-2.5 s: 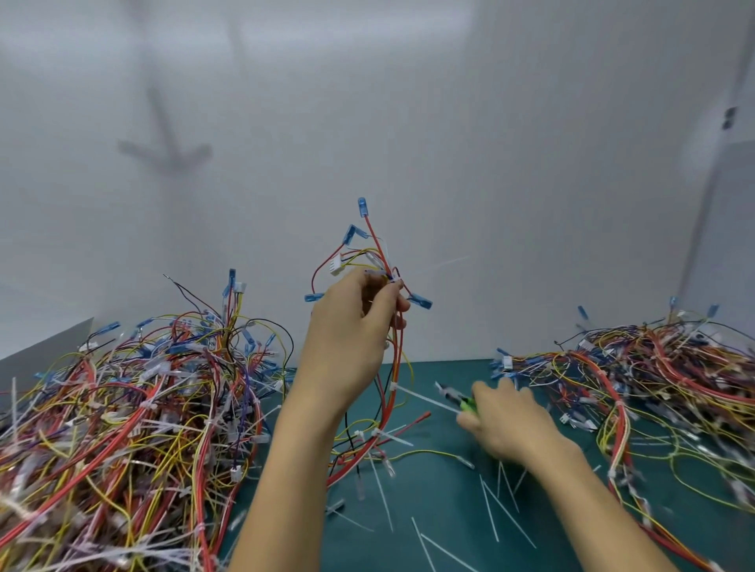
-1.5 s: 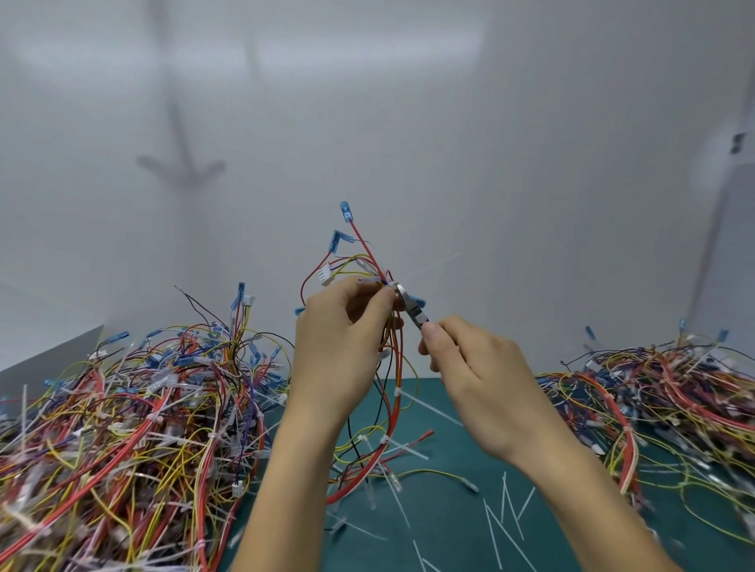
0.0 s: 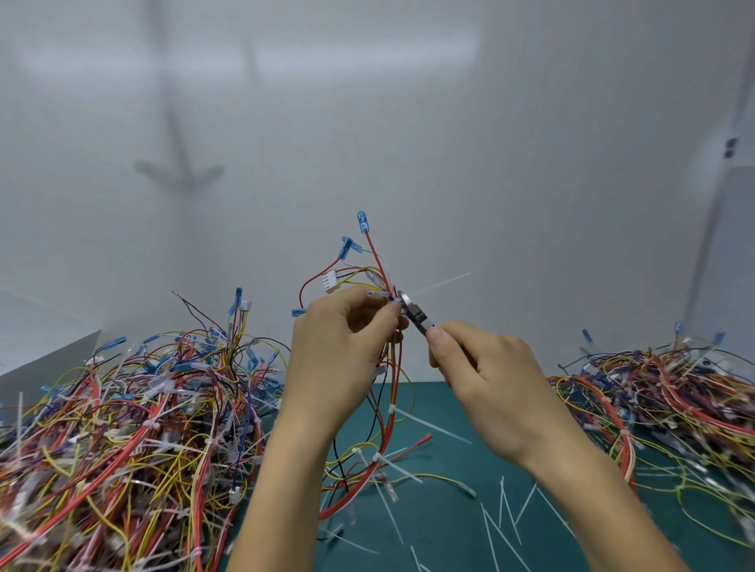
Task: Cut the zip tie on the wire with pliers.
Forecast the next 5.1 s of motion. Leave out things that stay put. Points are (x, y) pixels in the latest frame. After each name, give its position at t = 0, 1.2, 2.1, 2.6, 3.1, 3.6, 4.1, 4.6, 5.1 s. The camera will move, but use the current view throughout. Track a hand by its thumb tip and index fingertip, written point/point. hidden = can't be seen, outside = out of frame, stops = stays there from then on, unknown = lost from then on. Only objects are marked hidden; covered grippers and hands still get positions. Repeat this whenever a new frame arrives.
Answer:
green-handled cutting pliers: (425, 324) (454, 314) (535, 290) (463, 322) (436, 346) (460, 314) (472, 300) (444, 350) (444, 351)
multicolored wire harness with zip ties: (393, 372) (415, 370) (463, 354) (417, 371) (403, 380) (416, 377) (402, 381) (398, 393) (393, 398)
left hand: (398, 301)/(409, 309) (393, 303)/(404, 295) (429, 349)/(428, 326) (401, 309)/(402, 316) (383, 314)/(390, 321) (394, 320)/(400, 329) (388, 328)/(385, 334) (389, 333)/(393, 330) (389, 335)/(394, 332)
right hand: (432, 328)/(443, 373) (401, 354)/(427, 343) (462, 309)/(494, 302) (423, 341)/(441, 347) (414, 347)/(436, 365) (447, 304)/(444, 331) (462, 300)/(466, 331) (424, 354)/(438, 359) (423, 355)/(438, 356)

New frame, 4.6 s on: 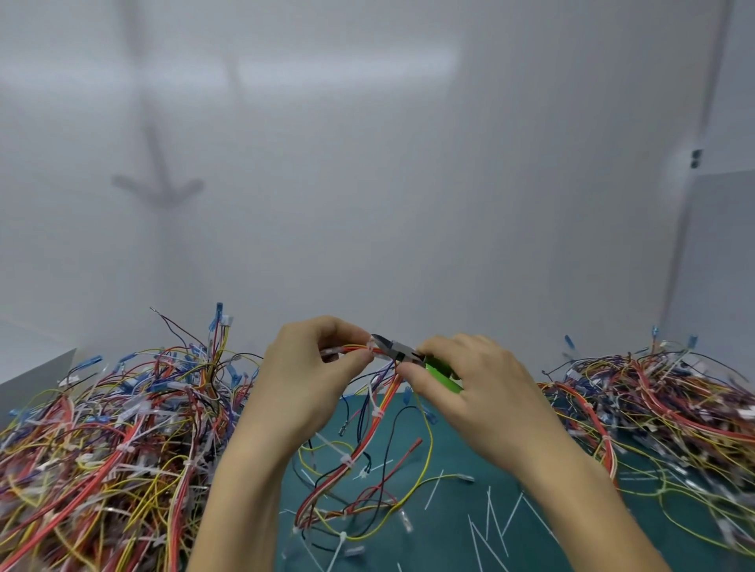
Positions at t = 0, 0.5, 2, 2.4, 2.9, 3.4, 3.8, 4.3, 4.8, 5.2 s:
green-handled cutting pliers: (425, 362) (425, 364) (432, 366) (432, 365) (409, 343) (440, 343) (456, 326) (472, 318) (465, 321) (437, 350)
multicolored wire harness with zip ties: (380, 407) (375, 412) (383, 412) (383, 413) (379, 405) (386, 392) (410, 386) (420, 384) (419, 380) (392, 384)
left hand: (371, 347)/(374, 343) (370, 349)/(375, 346) (376, 352)/(366, 327) (378, 349)/(366, 325) (372, 341)/(364, 321) (371, 327)/(382, 316) (382, 335)/(388, 318) (386, 372)/(415, 383) (423, 356)/(444, 376) (393, 335)/(405, 348)
right hand: (404, 367)/(419, 372) (403, 369)/(420, 368) (408, 365)/(434, 375) (412, 365)/(435, 373) (409, 344)/(432, 391) (399, 360)/(416, 371) (400, 360)/(426, 351) (418, 343)/(444, 342) (422, 333)/(436, 338) (407, 345)/(437, 374)

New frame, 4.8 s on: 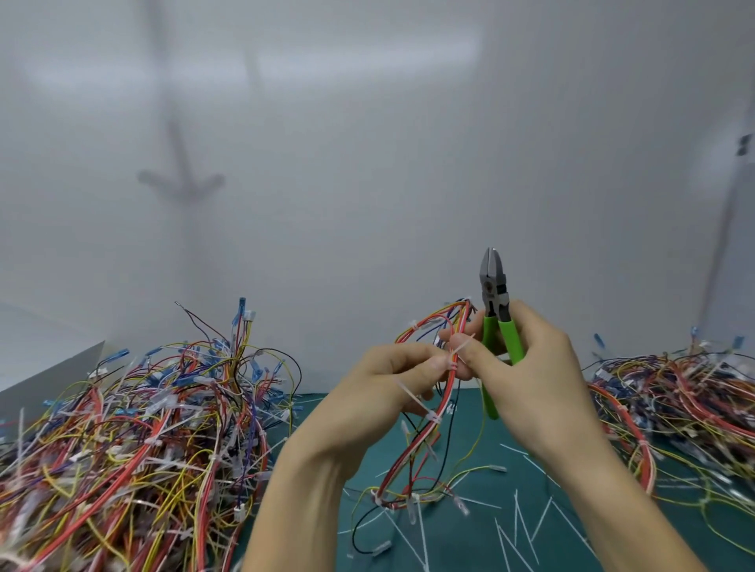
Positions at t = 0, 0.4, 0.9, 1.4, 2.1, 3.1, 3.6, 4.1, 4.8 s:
green-handled cutting pliers: (498, 318) (468, 348) (457, 365) (459, 360) (456, 355) (460, 356) (462, 354) (457, 345) (477, 331)
multicolored wire harness with zip ties: (449, 380) (420, 383) (417, 380) (417, 381) (417, 374) (418, 378) (414, 374) (428, 371) (439, 387)
left hand: (454, 355)/(477, 376) (421, 332)/(434, 346) (405, 328)/(415, 343) (412, 326)/(419, 340) (412, 320)/(423, 325) (415, 324)/(426, 327) (407, 317)/(420, 317) (410, 304)/(424, 309) (450, 371)/(432, 341)
right hand: (451, 330)/(467, 336) (436, 343)/(467, 374) (431, 359)/(459, 390) (433, 352)/(464, 388) (429, 343)/(463, 391) (429, 346)/(468, 398) (426, 342)/(451, 395) (408, 359)/(428, 363) (439, 341)/(443, 357)

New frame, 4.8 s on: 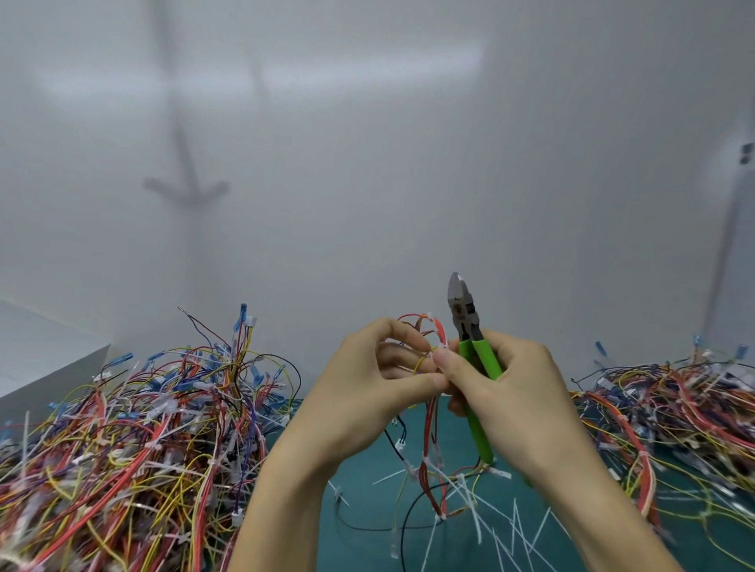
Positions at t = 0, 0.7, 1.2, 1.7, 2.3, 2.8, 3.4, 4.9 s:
green-handled cutting pliers: (472, 340) (457, 370) (462, 372) (465, 374) (465, 376) (481, 357) (455, 370) (484, 345)
multicolored wire harness with zip ties: (434, 395) (383, 401) (389, 406) (392, 405) (391, 407) (374, 398) (364, 393) (394, 412)
left hand: (445, 380)/(428, 349) (407, 366)/(408, 351) (410, 371)/(417, 359) (410, 375)/(418, 363) (410, 377)/(417, 364) (392, 349)/(388, 330) (364, 317)/(357, 301) (430, 354)/(437, 353)
right hand: (434, 349)/(439, 365) (436, 378)/(456, 377) (439, 376)/(471, 382) (436, 378)/(488, 395) (433, 382)/(476, 388) (439, 355)/(493, 391) (425, 389)/(440, 401) (456, 335)/(479, 373)

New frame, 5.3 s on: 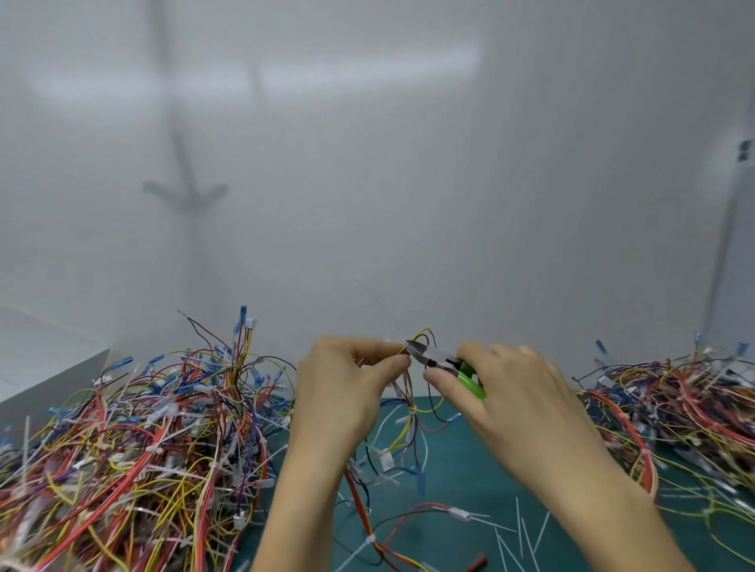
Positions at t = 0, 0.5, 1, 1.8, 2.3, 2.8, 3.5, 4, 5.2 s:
green-handled cutting pliers: (455, 370) (456, 372) (458, 373) (460, 377) (472, 352) (481, 345) (425, 377) (426, 374) (422, 370)
multicolored wire harness with zip ties: (387, 419) (385, 418) (384, 420) (386, 420) (366, 417) (383, 394) (387, 385) (390, 382) (397, 381)
left hand: (408, 351)/(407, 346) (406, 355)/(407, 350) (405, 357)/(407, 352) (406, 358)/(408, 354) (365, 339)/(384, 323) (370, 341)/(368, 301) (370, 336)/(359, 297) (370, 335)/(359, 294) (380, 336)/(367, 290)
right hand: (432, 374)/(462, 382) (428, 373)/(465, 380) (427, 370)/(484, 394) (429, 372)/(484, 395) (441, 348)/(493, 390) (468, 336)/(481, 387) (419, 380)/(430, 412) (417, 372)/(436, 410) (414, 369)/(440, 431)

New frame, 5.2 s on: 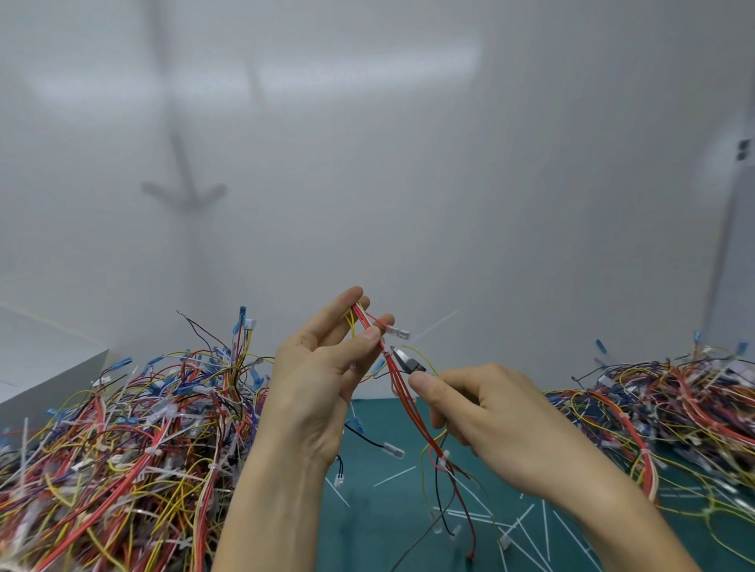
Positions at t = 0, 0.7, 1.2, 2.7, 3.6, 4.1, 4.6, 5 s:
green-handled cutting pliers: (421, 370) (423, 370) (465, 364) (493, 342) (462, 382) stops
multicolored wire harness with zip ties: (396, 382) (397, 382) (399, 380) (457, 384) (407, 366) (411, 367) stops
left hand: (379, 336)/(366, 291) (378, 336)/(365, 290) (371, 330)/(356, 292) (458, 431)/(465, 411) (399, 347)/(411, 330) (409, 349)/(419, 333) stops
right hand: (413, 370)/(439, 432) (416, 366)/(448, 428) (419, 368)/(441, 391) (458, 341)/(452, 352) (429, 376)/(469, 410) (437, 383)/(458, 404) (428, 379)/(465, 406) (427, 381)/(466, 408)

